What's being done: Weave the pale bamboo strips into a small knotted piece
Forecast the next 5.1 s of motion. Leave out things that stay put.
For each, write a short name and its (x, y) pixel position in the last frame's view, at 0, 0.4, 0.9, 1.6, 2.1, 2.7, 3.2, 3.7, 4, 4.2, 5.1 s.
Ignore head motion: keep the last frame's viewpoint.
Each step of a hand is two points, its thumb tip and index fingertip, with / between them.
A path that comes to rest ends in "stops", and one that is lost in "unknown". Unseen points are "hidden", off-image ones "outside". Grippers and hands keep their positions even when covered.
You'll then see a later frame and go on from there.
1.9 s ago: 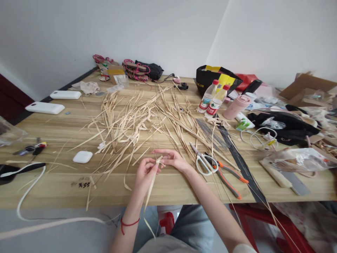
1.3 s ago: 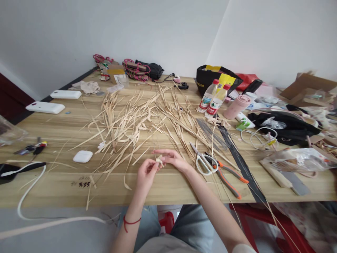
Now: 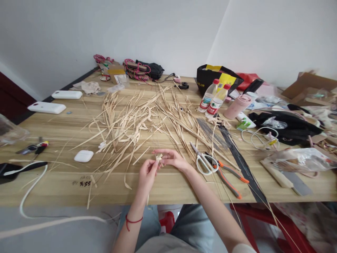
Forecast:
left hand: (160, 161)/(158, 166) (160, 162)/(159, 167) (161, 163)/(159, 168) (160, 169)/(158, 173) (161, 164)/(155, 174) (161, 163)/(160, 165) (161, 165)/(161, 165) (159, 168)/(160, 168) stops
right hand: (161, 163)/(155, 152) (161, 160)/(155, 153) (161, 162)/(155, 153) (163, 161)/(156, 152) (162, 160)/(156, 151) (162, 159)/(156, 150) (164, 158)/(157, 150) (164, 157)/(159, 148) (163, 160)/(157, 149) (164, 162)/(157, 148) (163, 167)/(156, 150)

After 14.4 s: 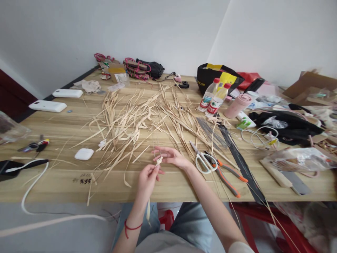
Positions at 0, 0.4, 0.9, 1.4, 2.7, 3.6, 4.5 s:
left hand: (160, 165)/(160, 169) (160, 165)/(160, 169) (154, 162)/(153, 161) (160, 160)/(160, 157) (160, 161)/(160, 162) (161, 162)/(159, 163) (157, 160)/(156, 162)
right hand: (163, 163)/(155, 148) (162, 162)/(155, 148) (161, 155)/(158, 154) (161, 155)/(160, 153) (165, 154)/(159, 149) (172, 145)/(167, 144) (191, 135)/(196, 129)

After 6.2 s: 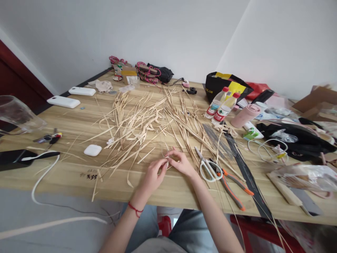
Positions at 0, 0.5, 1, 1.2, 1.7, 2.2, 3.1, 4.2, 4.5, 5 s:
left hand: (167, 167)/(169, 163) (163, 163)/(164, 161) (165, 162)/(166, 160) (165, 162)/(166, 161) (165, 161)/(165, 160) stops
right hand: (168, 159)/(166, 159) (165, 164)/(164, 163) (176, 155)/(171, 153) (188, 147)/(191, 138) (168, 160)/(167, 156) (171, 156)/(171, 151) (181, 156)/(177, 152) (189, 196)/(182, 193) (178, 167)/(171, 161) (172, 157)/(172, 155)

